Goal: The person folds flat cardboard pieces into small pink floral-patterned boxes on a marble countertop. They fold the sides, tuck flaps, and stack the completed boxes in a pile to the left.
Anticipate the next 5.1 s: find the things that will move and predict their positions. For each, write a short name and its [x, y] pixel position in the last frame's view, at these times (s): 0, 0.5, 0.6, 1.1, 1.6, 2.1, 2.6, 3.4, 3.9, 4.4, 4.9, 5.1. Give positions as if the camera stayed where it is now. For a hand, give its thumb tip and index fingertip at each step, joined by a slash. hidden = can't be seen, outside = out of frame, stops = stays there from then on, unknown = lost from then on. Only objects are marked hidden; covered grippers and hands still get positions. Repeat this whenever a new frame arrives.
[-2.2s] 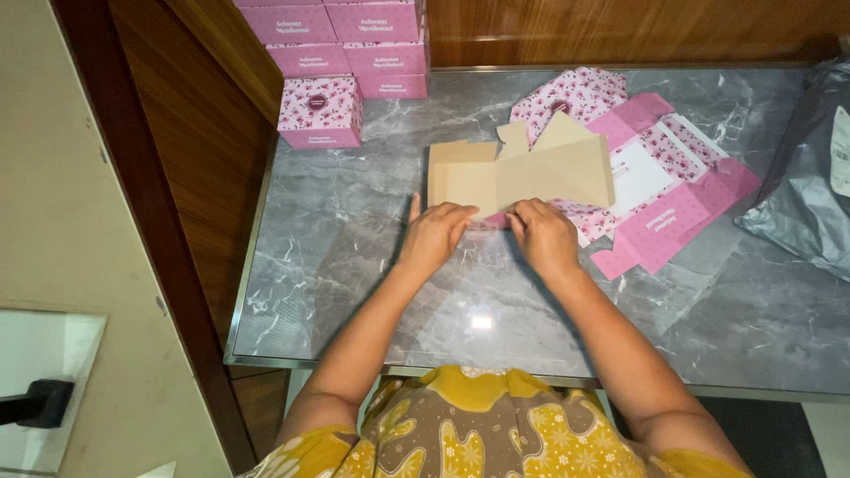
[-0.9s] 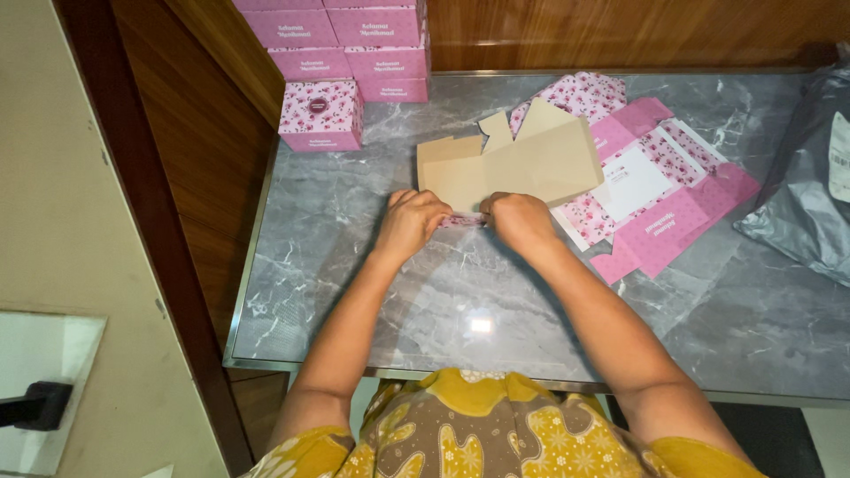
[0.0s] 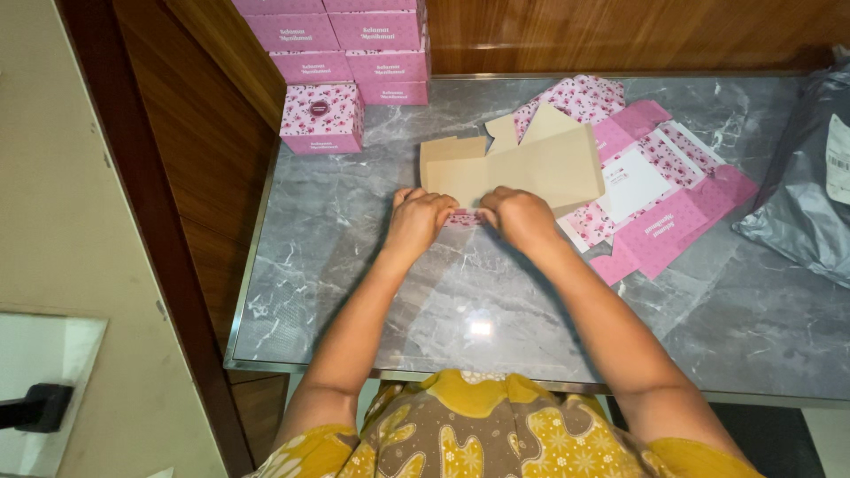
pink floral cardboard box: [507, 170] [502, 177] [503, 175] [503, 171] [497, 162] [504, 166] [497, 168] [497, 175] [498, 189] [481, 192] [492, 202] [489, 200]
left hand: [450, 212]/[453, 208] [446, 208]/[451, 201] [446, 208]/[451, 202] [453, 209]/[457, 204] [466, 216]/[472, 212] [478, 216]/[485, 211] [483, 219]/[491, 205] [438, 169]/[466, 172] [420, 163]/[448, 174] [461, 186]/[475, 182] [481, 207]/[485, 198] [477, 203]/[479, 195]
right hand: [484, 214]/[485, 209] [537, 231]/[523, 219] [540, 228]/[523, 220] [526, 222]/[523, 214] [527, 194]/[524, 192] [522, 211]/[529, 204] [513, 214]/[515, 217] [511, 231]/[506, 228] [497, 267]/[492, 248] [489, 268]/[501, 226] [557, 201]/[530, 194] [560, 200]/[536, 198]

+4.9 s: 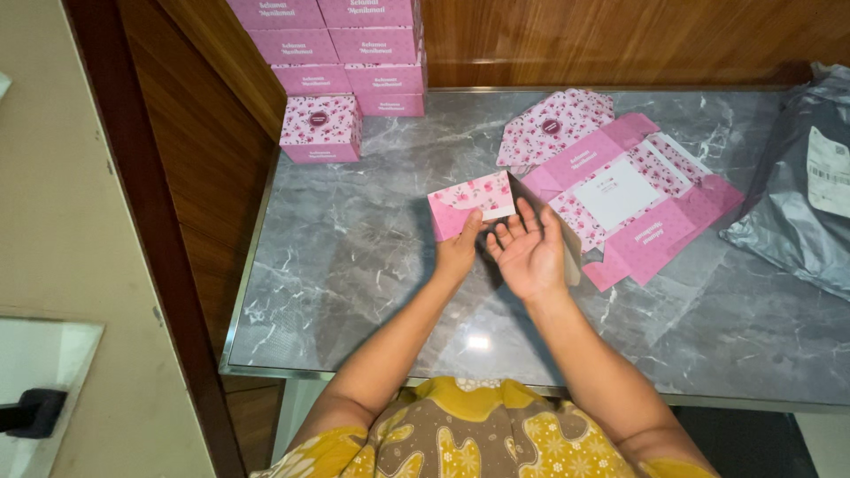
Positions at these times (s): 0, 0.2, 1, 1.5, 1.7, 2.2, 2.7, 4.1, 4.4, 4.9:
pink floral cardboard box: [486, 210] [483, 208] [485, 194] [489, 197] [491, 199] [499, 205] [487, 205] [464, 237] [466, 246] [466, 250]
left hand: [475, 214]/[479, 205] [471, 211]/[474, 203] [468, 201]/[475, 189] [458, 204]/[487, 188] [459, 208]/[493, 192] [464, 211]/[497, 195] [474, 225]/[502, 208] [427, 251]/[414, 221] [431, 249]/[425, 223] [428, 250]/[432, 250]
right hand: [549, 208]/[523, 202] [552, 207]/[529, 205] [521, 210]/[521, 214] [524, 210]/[535, 213] [527, 211]/[549, 206] [529, 210]/[556, 206] [519, 216]/[522, 217] [547, 245]/[539, 224] [501, 261]/[509, 226] [498, 261]/[506, 235]

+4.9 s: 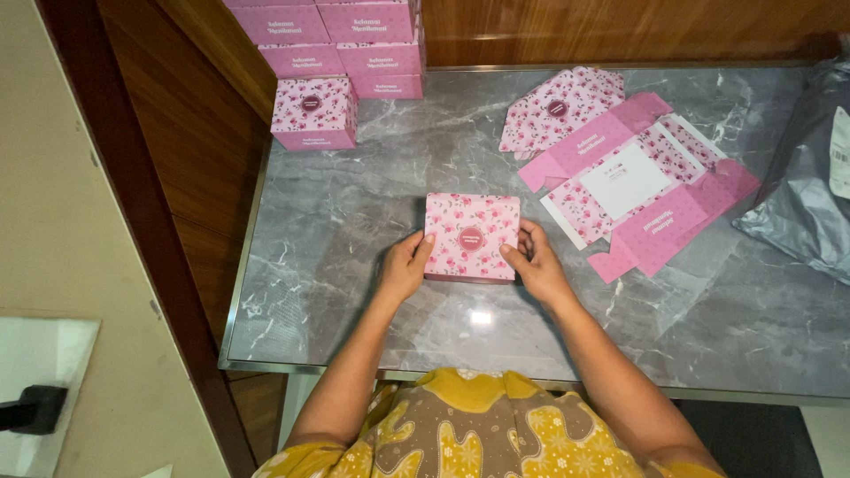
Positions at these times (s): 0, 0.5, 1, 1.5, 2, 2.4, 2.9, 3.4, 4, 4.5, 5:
pink floral cardboard box: [470, 238] [471, 235] [474, 237] [498, 231] [469, 223] [459, 227] [462, 216] [472, 206] [476, 206] [478, 215] [472, 223]
left hand: [431, 238]/[435, 238] [432, 235]/[430, 240] [433, 237]/[429, 243] [467, 261]/[446, 213] [437, 254]/[416, 195] [433, 253]/[418, 199] [427, 242]/[417, 188] [435, 209]/[430, 176] [445, 214]/[434, 176] [443, 215]/[438, 186] [447, 220]/[429, 176]
right hand: [503, 248]/[511, 221] [503, 248]/[509, 223] [505, 248]/[512, 223] [529, 256]/[544, 219] [517, 262]/[543, 240] [497, 260]/[517, 237] [498, 256]/[531, 204] [504, 229]/[514, 197] [513, 221]/[518, 195] [514, 220]/[521, 190] [507, 218]/[512, 197]

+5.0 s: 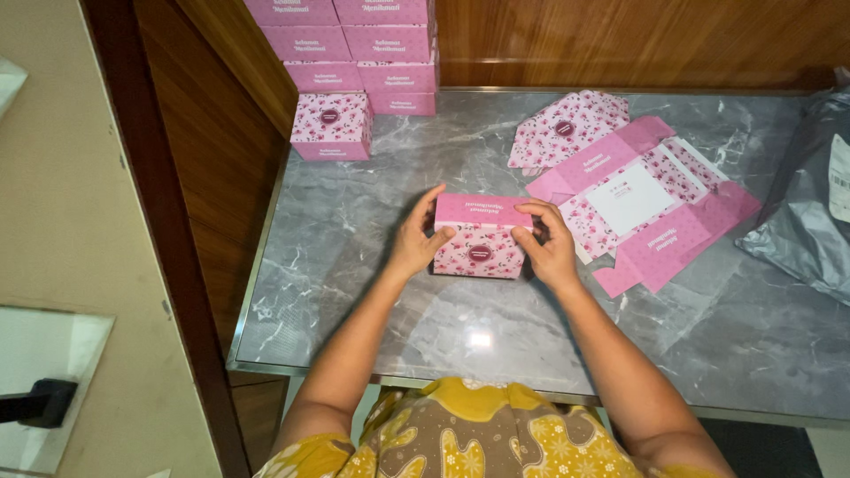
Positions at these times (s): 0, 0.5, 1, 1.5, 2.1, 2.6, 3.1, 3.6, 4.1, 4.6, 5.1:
pink floral cardboard box: [481, 235] [456, 226] [360, 140] [312, 91] [310, 92] [321, 99] stops
flat pink floral cardboard box blank: [628, 195] [628, 195] [628, 195] [628, 195] [628, 195] [628, 195] [616, 177] [634, 188] [614, 168] [530, 158] [487, 204]
left hand: [456, 231]/[440, 188] [412, 213]/[403, 189] [332, 165]/[320, 147] [285, 107]/[281, 100] [295, 111]/[279, 100] [306, 131]/[262, 133] [470, 205]/[441, 180] [568, 210]/[568, 179] [560, 187]/[558, 165] [456, 232]/[438, 193] [436, 275]/[444, 261]
right hand: [515, 231]/[520, 210] [489, 236]/[501, 207] [408, 156]/[411, 137] [357, 95]/[358, 92] [408, 135]/[405, 129] [537, 234]/[549, 199] [586, 254]/[599, 224] [578, 252]/[603, 208] [607, 230]/[615, 189] [611, 169]/[593, 171] [557, 231]/[548, 225]

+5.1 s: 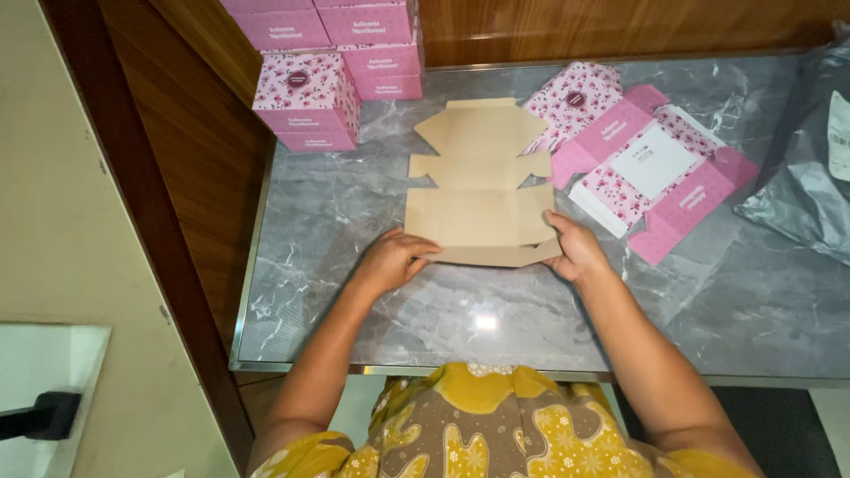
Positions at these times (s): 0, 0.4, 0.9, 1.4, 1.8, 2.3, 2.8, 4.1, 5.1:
flat pink floral cardboard box blank: [478, 190] [476, 196] [476, 194] [473, 196] [475, 240] [471, 229] [467, 228] [470, 237] [448, 242]
left hand: [429, 265]/[437, 250] [437, 235]/[431, 230] [441, 237]/[432, 223] [432, 258]/[427, 249] [419, 266]/[418, 250] [428, 243]/[392, 199] [428, 248]/[386, 198] [408, 259]/[418, 276] [388, 246]/[377, 220]
right hand: [550, 214]/[541, 208] [530, 239]/[526, 214] [460, 292]/[464, 241] [540, 274]/[575, 209] [540, 277]/[537, 264] [529, 238]/[558, 204] [465, 309]/[456, 265] [475, 177]/[476, 138] [487, 210]/[474, 194]

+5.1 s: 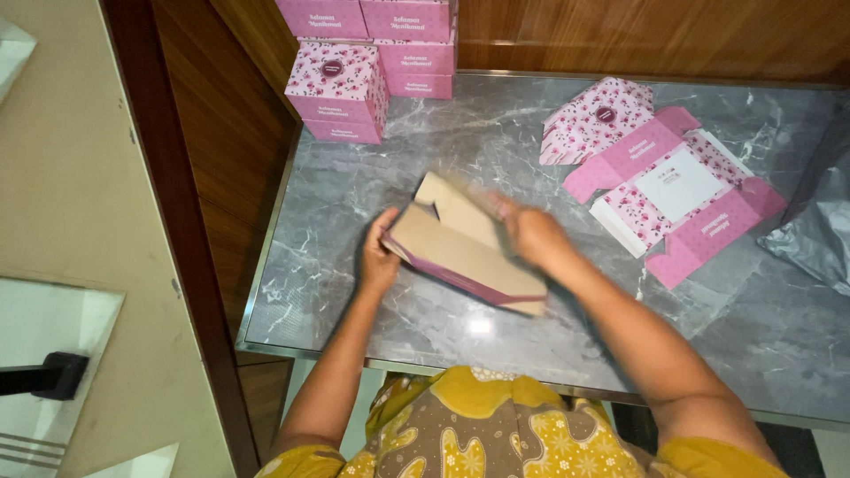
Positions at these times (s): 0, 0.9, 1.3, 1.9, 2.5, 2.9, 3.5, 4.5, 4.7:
flat pink floral cardboard box blank: [465, 244] [475, 217] [482, 226] [484, 222] [477, 213] [474, 213] [486, 205] [477, 205] [473, 207]
left hand: [404, 243]/[396, 216] [453, 272]/[422, 214] [417, 294]/[433, 227] [417, 264]/[421, 221] [388, 239]/[400, 218] [417, 287]/[425, 236] [433, 227]/[418, 182] [462, 221]/[449, 180] [465, 218]/[451, 178]
right hand: [507, 216]/[496, 198] [501, 254]/[509, 214] [536, 316]/[514, 251] [534, 261]/[529, 224] [496, 270]/[488, 250] [501, 251]/[495, 205] [506, 254]/[521, 171] [543, 185]/[562, 160] [508, 251]/[511, 225]

